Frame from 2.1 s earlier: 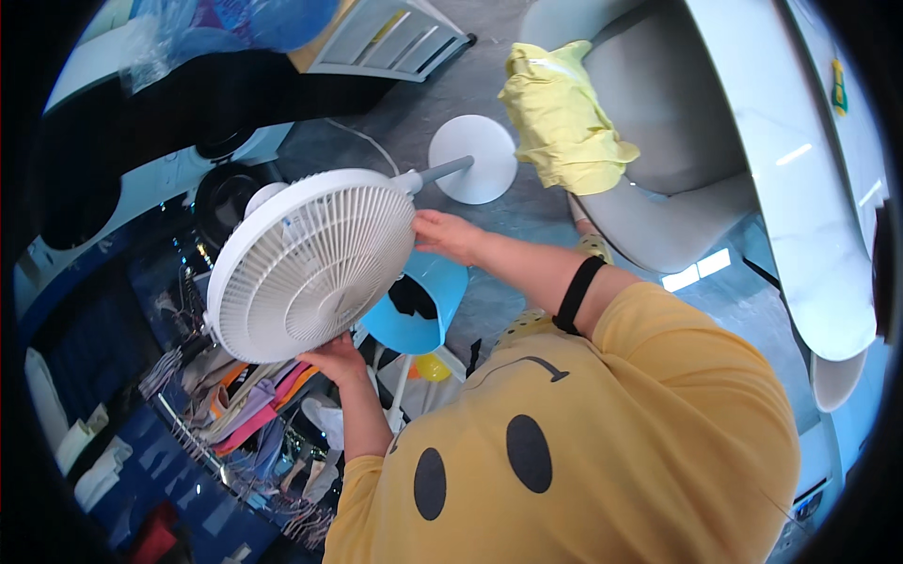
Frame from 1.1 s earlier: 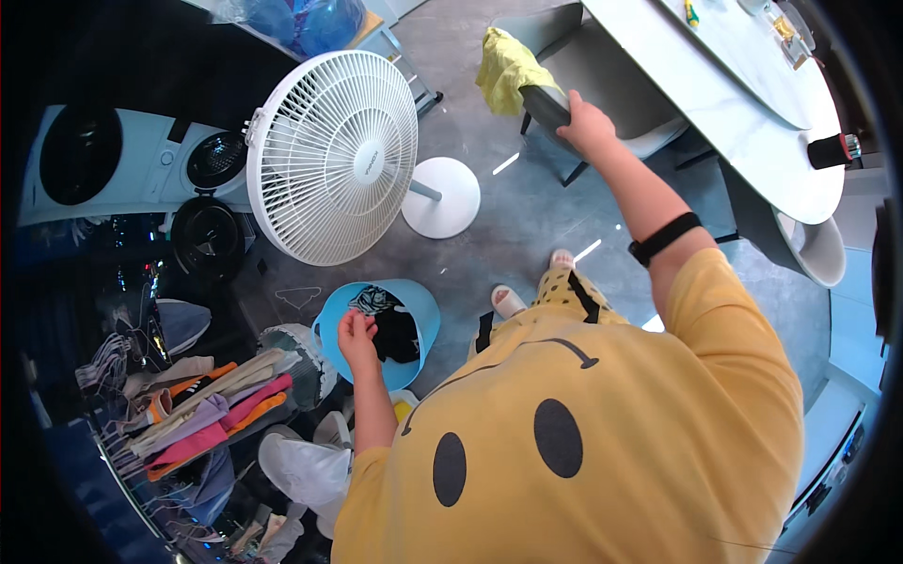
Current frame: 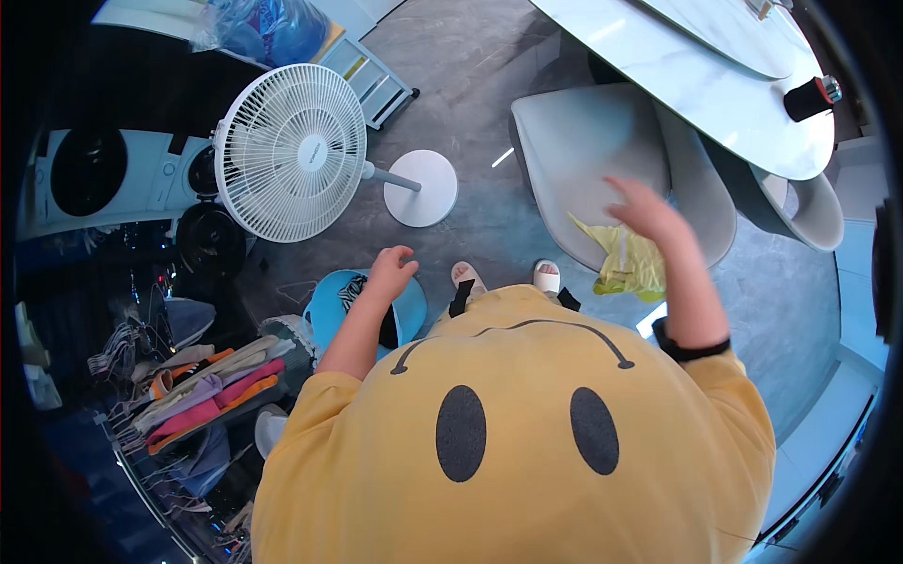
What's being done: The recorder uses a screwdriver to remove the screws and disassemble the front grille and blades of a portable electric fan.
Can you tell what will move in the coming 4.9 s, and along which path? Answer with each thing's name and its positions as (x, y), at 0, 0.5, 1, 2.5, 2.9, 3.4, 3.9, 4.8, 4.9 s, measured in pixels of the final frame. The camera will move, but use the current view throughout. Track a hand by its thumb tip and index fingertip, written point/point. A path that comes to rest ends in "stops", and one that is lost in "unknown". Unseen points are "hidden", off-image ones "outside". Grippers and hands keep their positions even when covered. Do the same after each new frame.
white pedestal fan: (291, 152) (291, 152) (291, 152) (293, 155) (290, 160) (305, 156) (307, 148) (305, 162) (305, 165)
round white front fan grille: (298, 152) (298, 152) (298, 152) (302, 164) (307, 163) (318, 158) (320, 148) (315, 158) (315, 159)
gray dining chair: (618, 176) (612, 182) (633, 276) hidden hidden hidden hidden hidden hidden
left hand: (413, 265)/(408, 251) (365, 303)/(363, 294) (345, 309)/(344, 305) (337, 176)/(335, 175) (335, 182)/(332, 182) (346, 218)/(338, 217) (352, 219)/(339, 225) stops
right hand: (612, 211)/(609, 179) (578, 240)/(581, 234) (604, 368)/(609, 367) (379, 130)/(364, 117) (356, 115)/(349, 125) (367, 127)/(359, 132) (367, 127)/(359, 133) stops

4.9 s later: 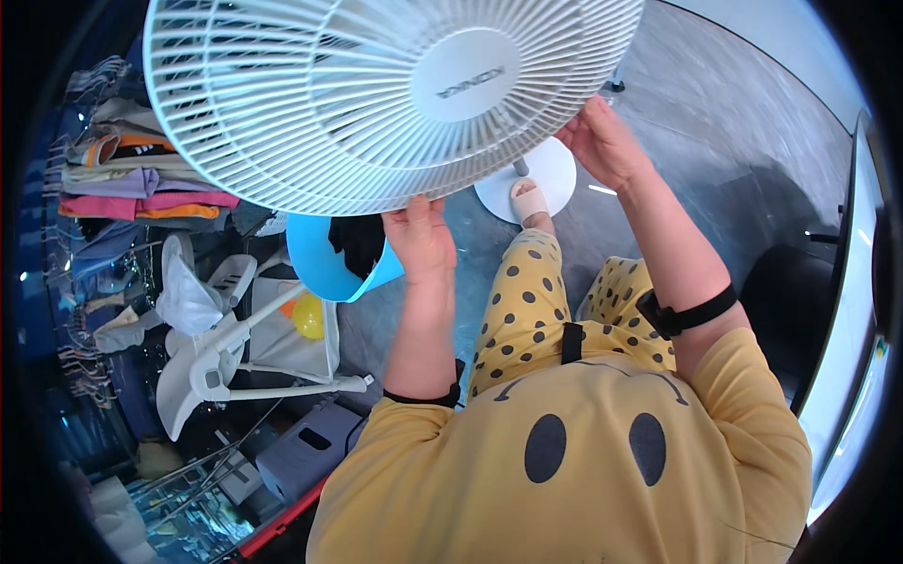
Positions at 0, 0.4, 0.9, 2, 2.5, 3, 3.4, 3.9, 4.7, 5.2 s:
white pedestal fan: (395, 63) (424, 64) (393, 32) (417, 11) (419, 11) outside (414, 2) (413, 13) (411, 16) (422, 5)
round white front fan grille: (423, 82) (464, 74) (440, 39) (450, 32) (438, 50) (426, 40) (427, 44) (424, 58) (426, 59) (432, 46)
left hand: (415, 192)/(399, 170) (441, 194)/(419, 175) (461, 187)/(436, 170) (282, 157)/(251, 134) outside outside outside outside outside outside

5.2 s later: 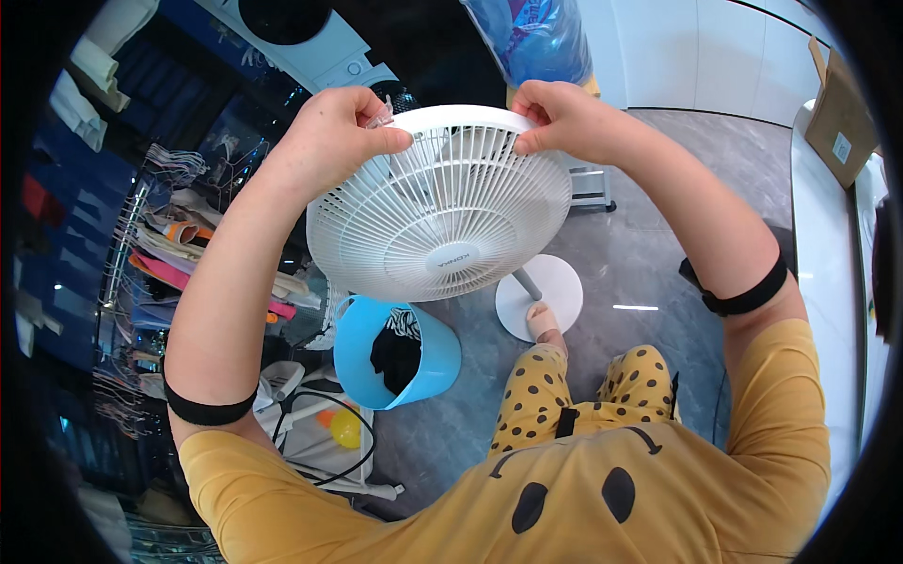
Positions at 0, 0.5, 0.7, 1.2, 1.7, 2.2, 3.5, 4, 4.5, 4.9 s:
white pedestal fan: (437, 186) (443, 195) (447, 200) (469, 177) (466, 164) (431, 163) (421, 186) (402, 197) (414, 208) (408, 206)
round white front fan grille: (444, 216) (443, 224) (450, 229) (469, 224) (498, 232) (477, 236) (450, 251) (437, 261) (442, 268) (446, 265)
left hand: (403, 145)/(383, 134) (459, 140)/(457, 76) (479, 157)/(473, 123) (465, 171)/(459, 140) (483, 208)/(486, 173) (500, 230)/(501, 185) (385, 232)/(369, 197) (398, 246)/(376, 212) (391, 267)/(367, 231) (392, 268)/(370, 232)
right hand: (515, 152)/(520, 127) (493, 162)/(500, 133) (505, 159)/(505, 138) (504, 162)/(484, 148) (526, 175)/(476, 163) (533, 177)/(490, 163) (539, 177)/(512, 173) (534, 162)/(509, 161) (411, 216)/(390, 202) (427, 212)/(406, 206)

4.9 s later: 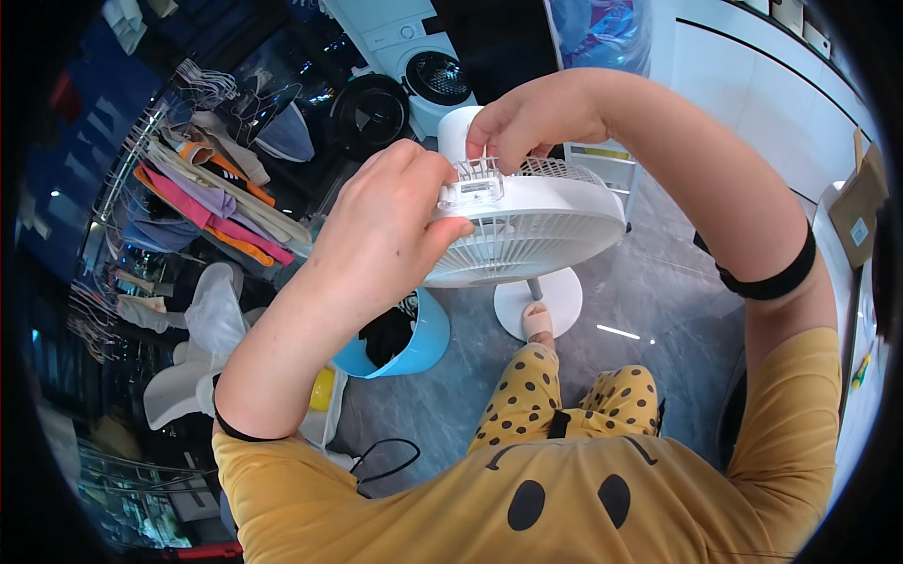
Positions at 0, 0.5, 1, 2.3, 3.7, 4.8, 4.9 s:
white pedestal fan: (487, 166) (484, 171) (491, 205) (518, 168) (487, 170) (507, 172) (507, 165)
round white front fan grille: (511, 237) (516, 243) (528, 272) (524, 231) (507, 238) stops
green and yellow screwdriver: (862, 368) (862, 368) (862, 368) hidden (564, 52) (541, 45) (539, 44)
left hand: (455, 226)/(446, 182) (464, 233)/(454, 190) (467, 283)/(450, 249) (440, 198)/(433, 163) (472, 207)/(458, 169) (482, 194)/(470, 164) (484, 193)/(470, 159)
right hand: (503, 178)/(475, 168) (495, 157)/(486, 155) (500, 185)/(483, 180) unknown

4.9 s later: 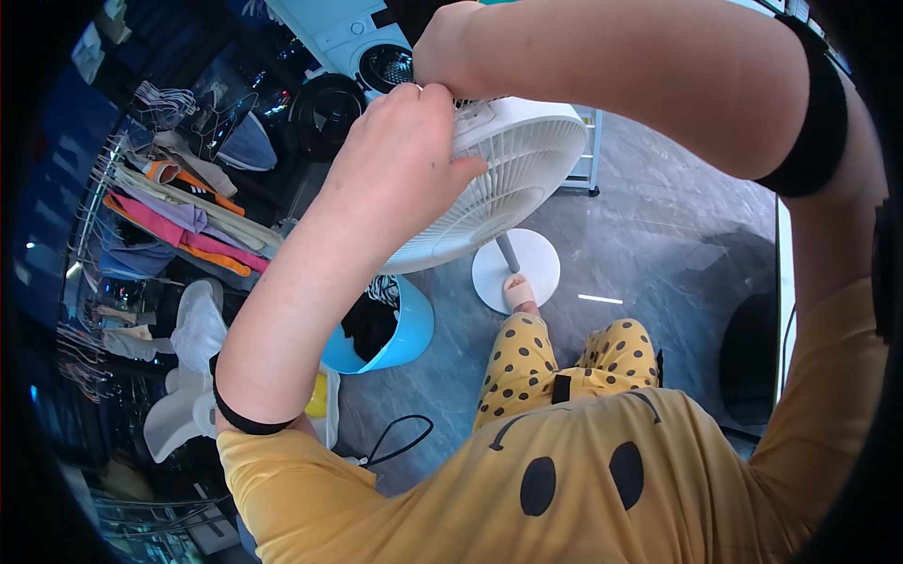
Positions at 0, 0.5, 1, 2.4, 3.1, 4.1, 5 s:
white pedestal fan: (473, 120) (471, 110) (456, 109) (418, 118) (416, 108) (422, 132) (399, 161)
round white front fan grille: (487, 190) (488, 191) (481, 184) (480, 168) (470, 163) (496, 175) (489, 173)
green and yellow screwdriver: (491, 3) (495, 52) outside (469, 61) (467, 55) (321, 82) (305, 109)
left hand: (454, 149)/(436, 118) (450, 170)/(427, 129) (450, 160)/(428, 119) (396, 197)/(368, 176) (376, 227)/(353, 208) (383, 239)/(365, 216) (382, 221)/(356, 214)
right hand: (474, 81)/(466, 79) (519, 58)/(510, 52) (496, 90)/(471, 73) (511, 55)/(518, 50) (527, 35)/(511, 43) (430, 76)/(410, 66) (404, 145)/(404, 133)

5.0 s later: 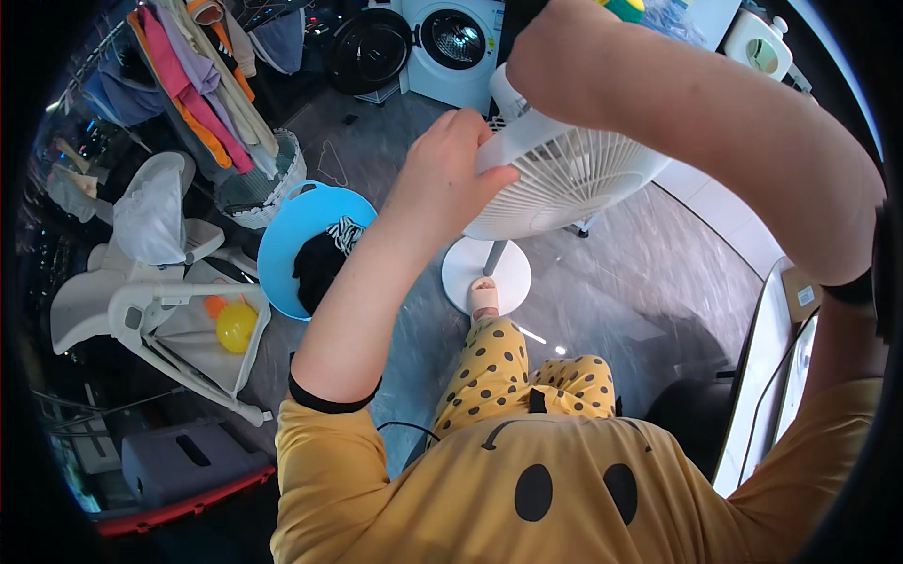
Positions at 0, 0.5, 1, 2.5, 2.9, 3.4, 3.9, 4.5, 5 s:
white pedestal fan: (522, 120) (570, 163) (570, 163) (546, 130) (548, 134) (553, 138) (557, 139) (575, 152) (571, 139)
round white front fan grille: (562, 176) (610, 406) (610, 406) (610, 406) (610, 406) (610, 406) (610, 406) (610, 406) hidden
green and yellow screwdriver: (600, 21) hidden hidden (779, 408) (766, 404) (770, 403) (768, 416) stops
left hand: (506, 167)/(488, 144) (456, 244)/(441, 215) (407, 293)/(400, 272) (415, 120)/(412, 102) (414, 122)/(409, 101) (416, 122)/(404, 101) (413, 133)/(413, 116) (443, 140)/(444, 128) (492, 200)/(483, 184)
right hand: (585, 112)/(576, 101) (638, 86)/(630, 74) unknown

